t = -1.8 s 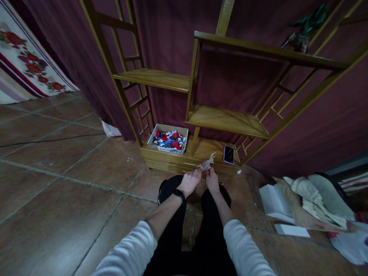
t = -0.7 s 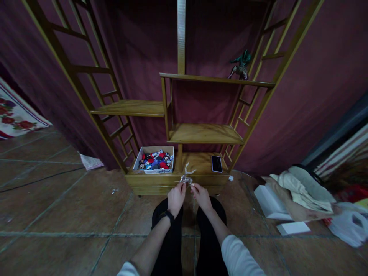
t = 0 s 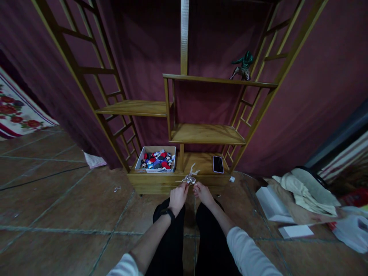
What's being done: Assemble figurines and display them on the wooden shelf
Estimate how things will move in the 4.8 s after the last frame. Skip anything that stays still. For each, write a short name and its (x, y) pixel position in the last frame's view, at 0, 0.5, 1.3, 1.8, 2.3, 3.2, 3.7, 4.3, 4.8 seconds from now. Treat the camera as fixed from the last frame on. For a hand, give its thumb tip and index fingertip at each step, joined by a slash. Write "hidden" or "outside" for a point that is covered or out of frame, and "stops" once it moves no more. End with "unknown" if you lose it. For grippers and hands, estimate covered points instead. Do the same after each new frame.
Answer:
clear glass deer figurine: (190, 178) (192, 179) (192, 181) (189, 180) (187, 179) (189, 178) (189, 178) (202, 149) (209, 152)
left hand: (188, 189)/(187, 186) (184, 190)/(186, 187) (183, 191)/(186, 187) (186, 187)/(184, 187) (186, 185)/(185, 187) (187, 187)/(189, 186) (187, 185)/(188, 184) (195, 163)/(197, 156) (196, 167)/(201, 157)
right hand: (195, 188)/(194, 190) (196, 188)/(193, 188) (196, 189)/(193, 189) (194, 191)/(191, 192) (194, 189)/(191, 190) (196, 187)/(193, 187) (197, 187)/(193, 187) (208, 162)/(204, 159) (210, 165)/(207, 163)

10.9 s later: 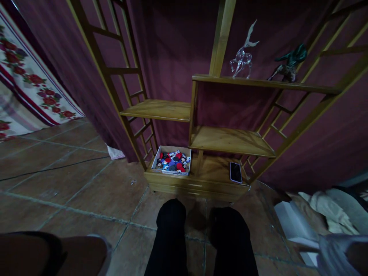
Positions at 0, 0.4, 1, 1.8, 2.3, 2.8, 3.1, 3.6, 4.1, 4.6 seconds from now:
small blue and white cartoon figurine: hidden hidden hidden (165, 166) (165, 166) (167, 161) (168, 158) (182, 172) (185, 170) (188, 166)

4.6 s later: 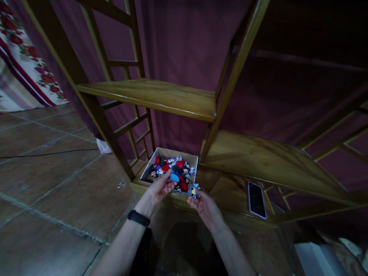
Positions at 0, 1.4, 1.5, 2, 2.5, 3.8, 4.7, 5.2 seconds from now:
small blue and white cartoon figurine: (195, 191) (192, 187) (192, 188) (189, 190) (189, 194) (193, 195) (208, 251) (206, 244)
light blue round figurine base: (175, 178) (183, 190) (184, 190) (184, 193) (185, 198) (191, 203) (203, 262) (199, 255)
left hand: (172, 172)/(174, 176) (185, 190)/(183, 185) (185, 190)/(183, 185) (184, 192)/(184, 187) (186, 194)/(183, 191) (193, 201)/(190, 195) (198, 270)/(203, 253) outside/(205, 268)
right hand: (197, 191)/(195, 189) (190, 191)/(190, 184) (190, 191)/(190, 184) (190, 193)/(187, 187) (190, 196)/(187, 191) (194, 201)/(193, 192) (206, 266)/(205, 245) (206, 248)/(205, 235)

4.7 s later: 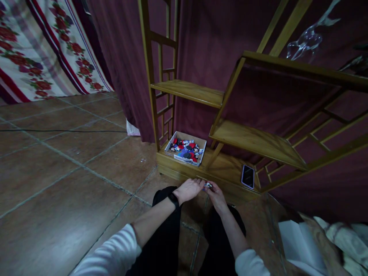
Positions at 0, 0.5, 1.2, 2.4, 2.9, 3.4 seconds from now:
small blue and white cartoon figurine: (208, 185) (207, 181) (211, 180) (209, 182) (210, 180) (214, 179)
light blue round figurine base: (205, 187) (204, 183) (208, 182) (206, 184) (207, 182) (211, 181)
left hand: (203, 188)/(205, 184) (203, 190)/(207, 185) outside outside outside unknown
right hand: (207, 188)/(207, 182) (207, 183)/(207, 180) (210, 181)/(211, 179) (208, 184)/(208, 182) (209, 183)/(209, 180) (215, 181)/(214, 179)

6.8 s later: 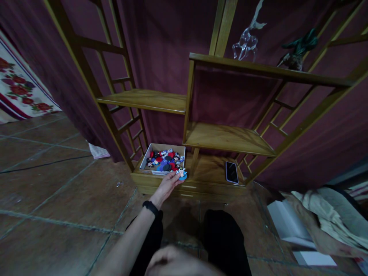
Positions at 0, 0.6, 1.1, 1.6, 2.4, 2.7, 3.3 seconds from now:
small blue and white cartoon figurine: (182, 173) (185, 173) (188, 176) (193, 188) (190, 198) (189, 196) (189, 194)
light blue round figurine base: (183, 178) (185, 177) (187, 180) (192, 194) (189, 204) (189, 202) (189, 200)
left hand: (180, 175)/(182, 173) (184, 174)/(184, 172) (186, 178)/(186, 175) (190, 191)/(191, 189) (188, 201)/(185, 197) (188, 200)/(185, 196) (189, 197)/(186, 194)
right hand: (159, 248)/(158, 255) (188, 176)/(187, 172) (190, 179)/(188, 176) (194, 192)/(192, 188) (193, 202)/(193, 198) (193, 198)/(192, 195) (193, 196)/(193, 193)

